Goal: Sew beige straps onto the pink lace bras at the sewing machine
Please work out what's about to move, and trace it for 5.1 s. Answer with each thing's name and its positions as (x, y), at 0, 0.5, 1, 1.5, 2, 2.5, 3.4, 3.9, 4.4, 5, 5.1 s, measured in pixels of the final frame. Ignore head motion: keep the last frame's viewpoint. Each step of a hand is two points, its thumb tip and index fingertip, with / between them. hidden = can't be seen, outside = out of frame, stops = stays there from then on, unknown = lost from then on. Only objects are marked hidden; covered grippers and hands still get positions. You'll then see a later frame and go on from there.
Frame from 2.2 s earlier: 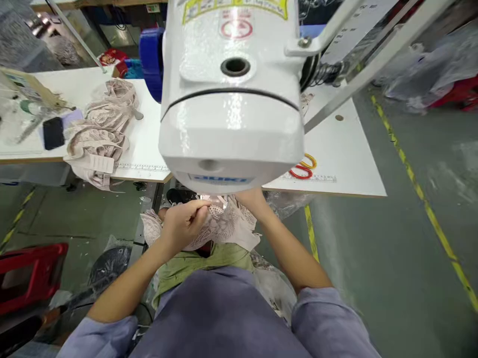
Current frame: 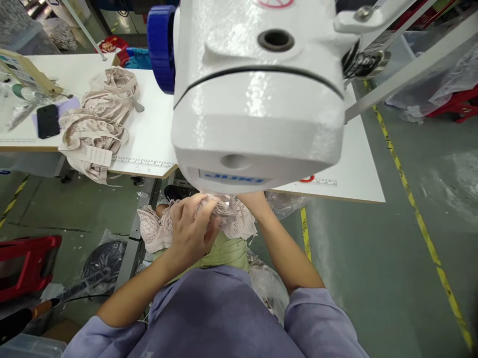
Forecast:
pink lace bra: (224, 217) (216, 218) (219, 221) (220, 226) (218, 300) (197, 252) (212, 266) (205, 270) (206, 274) (204, 267) (205, 267)
beige bra strap: (218, 200) (203, 198) (205, 198) (214, 198) (191, 213) (174, 224) (212, 247) (208, 251) stops
left hand: (215, 217)/(215, 201) (200, 198)/(202, 202) (202, 203)/(198, 214) (207, 215)/(203, 224) (211, 283)/(202, 290) (170, 229)/(176, 221) (207, 251)/(204, 256) (202, 262)/(204, 261) (200, 256)/(201, 261) (206, 248)/(208, 250) (205, 247)/(207, 249)

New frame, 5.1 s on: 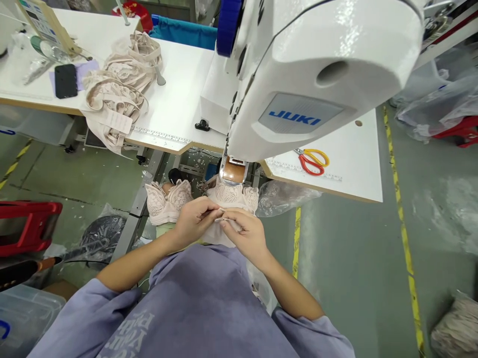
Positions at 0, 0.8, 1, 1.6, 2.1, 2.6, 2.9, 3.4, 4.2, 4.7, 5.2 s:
pink lace bra: (218, 228) (229, 226) (229, 226) (232, 221) (241, 203) (232, 201) (232, 198) (247, 194) (250, 194) (249, 193) (245, 192)
beige bra strap: (223, 214) (232, 211) (232, 207) (238, 200) (240, 174) (239, 173) (242, 173) (239, 172) hidden hidden hidden
left hand: (220, 210)/(220, 214) (225, 212)/(227, 214) (226, 209)/(230, 205) (233, 202)/(226, 206) (214, 179)/(232, 175) (205, 177)/(230, 175) (213, 183)/(232, 174) (223, 181)/(231, 172) (224, 181)/(229, 174) (224, 181)/(230, 167) (224, 181)/(227, 169)
right hand: (222, 221)/(217, 220) (233, 213)/(230, 218) (233, 215)/(231, 220) (240, 201)/(236, 204) (244, 172)/(243, 183) (242, 179)/(236, 171) (242, 182)/(248, 166) (248, 168)/(242, 170) (247, 166)/(242, 167) (246, 167)/(242, 166) (246, 166)/(246, 156)

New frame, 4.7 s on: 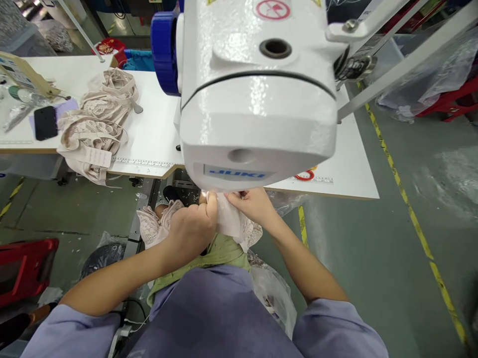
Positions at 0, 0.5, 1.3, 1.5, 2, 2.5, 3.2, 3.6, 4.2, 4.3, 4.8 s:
pink lace bra: (235, 221) (231, 220) (184, 271) (191, 254) (206, 256) (216, 247) (217, 260) (211, 263) (210, 259) stops
red and yellow scissors: (305, 175) (305, 175) (305, 175) (305, 175) (305, 175) (305, 175) (295, 212) (228, 269) (229, 269) (226, 267) (220, 260)
beige bra strap: hidden hidden (178, 226) (187, 223) (199, 227) (204, 222) (199, 222) (203, 235) (202, 227) stops
left hand: (207, 211)/(213, 194) (207, 212)/(209, 197) (176, 243)/(160, 255) (179, 223)/(175, 226) (193, 232)/(199, 238) (201, 223)/(198, 236) (200, 225)/(202, 236) (203, 233)/(206, 240) (200, 228)/(197, 242) stops
right hand: (228, 193)/(224, 191) (228, 191)/(227, 180) (182, 223)/(181, 218) (195, 223)/(198, 221) (202, 235)/(202, 222) (218, 225)/(212, 223) (292, 213)/(295, 202) (234, 265)/(234, 248) (236, 265)/(235, 248) (232, 267)/(231, 247) (226, 256)/(222, 241)

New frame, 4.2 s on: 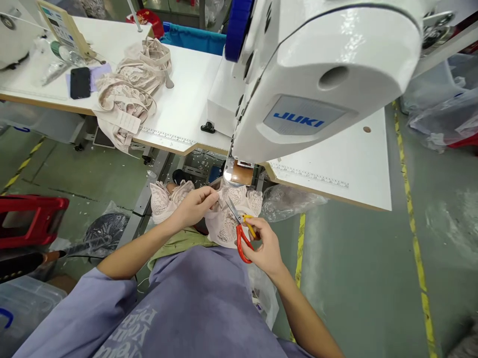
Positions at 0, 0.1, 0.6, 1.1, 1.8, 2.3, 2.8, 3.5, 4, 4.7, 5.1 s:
pink lace bra: (224, 223) (223, 222) (220, 224) (232, 219) (234, 222) (247, 219) (256, 196) (256, 196) (247, 197) (252, 197) (252, 196)
red and yellow scissors: (243, 231) (240, 229) (235, 223) (277, 207) (314, 167) stops
beige bra strap: (220, 195) (220, 195) (218, 196) (212, 185) (238, 204) (250, 190) hidden hidden hidden hidden hidden
left hand: (219, 195)/(213, 207) (220, 194)/(215, 206) (219, 197)/(215, 207) (207, 189)/(209, 189) (223, 200)/(214, 204) (245, 187)/(235, 206) (237, 181)/(238, 175) (237, 178)/(236, 174) (230, 177)/(230, 174) (235, 181)/(234, 179) (232, 176)/(234, 175)
right hand: (242, 238)/(245, 222) (239, 238)/(241, 220) (234, 228)/(233, 215) (275, 211)/(277, 203) (257, 207)/(253, 196) (256, 187)/(251, 187) (254, 159)/(253, 161) (252, 156)/(250, 159) (251, 159)/(247, 156) (255, 158)/(252, 160) (257, 158)/(258, 159)

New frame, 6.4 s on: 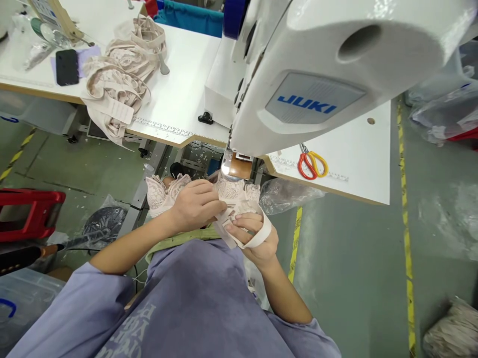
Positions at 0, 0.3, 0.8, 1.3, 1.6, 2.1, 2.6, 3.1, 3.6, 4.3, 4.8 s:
pink lace bra: (233, 217) (231, 220) (215, 221) (224, 222) (234, 246) (225, 224) (226, 222) (234, 211) (232, 208) (234, 201) (238, 198)
beige bra strap: (259, 235) (260, 236) (218, 192) (209, 184) hidden hidden hidden hidden hidden hidden hidden
beige bra strap: hidden hidden hidden hidden hidden hidden (240, 196) (259, 176) (245, 175) (248, 171) (249, 170)
left hand: (225, 209)/(223, 210) (220, 215)/(219, 219) (206, 209)/(199, 223) (202, 191)/(197, 184) (252, 228)/(242, 229) (232, 203)/(220, 211) (230, 205)/(218, 211) (231, 193)/(241, 186) (234, 179)/(241, 173) (238, 172)/(243, 165) (240, 171)/(243, 165)
right hand: (230, 227)/(224, 230) (229, 230)/(225, 231) (241, 215)/(249, 205) (250, 228)/(256, 236) (247, 227)/(254, 234) (283, 144)/(281, 150) (237, 206)/(230, 204) (265, 169)/(253, 171) (251, 141)/(248, 138) stops

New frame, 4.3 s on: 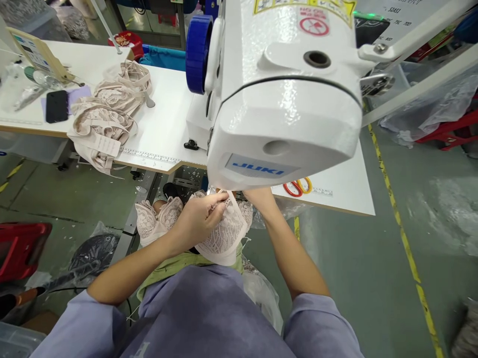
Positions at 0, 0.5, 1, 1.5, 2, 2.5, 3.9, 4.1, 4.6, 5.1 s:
pink lace bra: (223, 233) (226, 230) (225, 229) (231, 215) (233, 217) (231, 214) (235, 214) (233, 213) (222, 214) (220, 214)
beige bra strap: (233, 201) (234, 200) (231, 199) (213, 192) (218, 194) (217, 192) (234, 195) (229, 195) (226, 194) (225, 191)
left hand: (223, 205)/(228, 195) (224, 203)/(228, 194) (223, 205)/(227, 197) (214, 207)/(218, 204) (220, 210)/(222, 207) (214, 208)/(213, 193) (227, 216)/(234, 197) (217, 209)/(214, 188) (209, 198)/(208, 195) (205, 198)/(205, 203)
right hand: (232, 175)/(232, 173) (233, 173)/(229, 170) (232, 175)/(231, 178) (230, 169)/(229, 171) (232, 169)/(231, 171) (235, 171)/(232, 174) (234, 170)/(234, 173) (241, 172)/(239, 169) (236, 197)/(239, 193) (232, 196)/(236, 192)

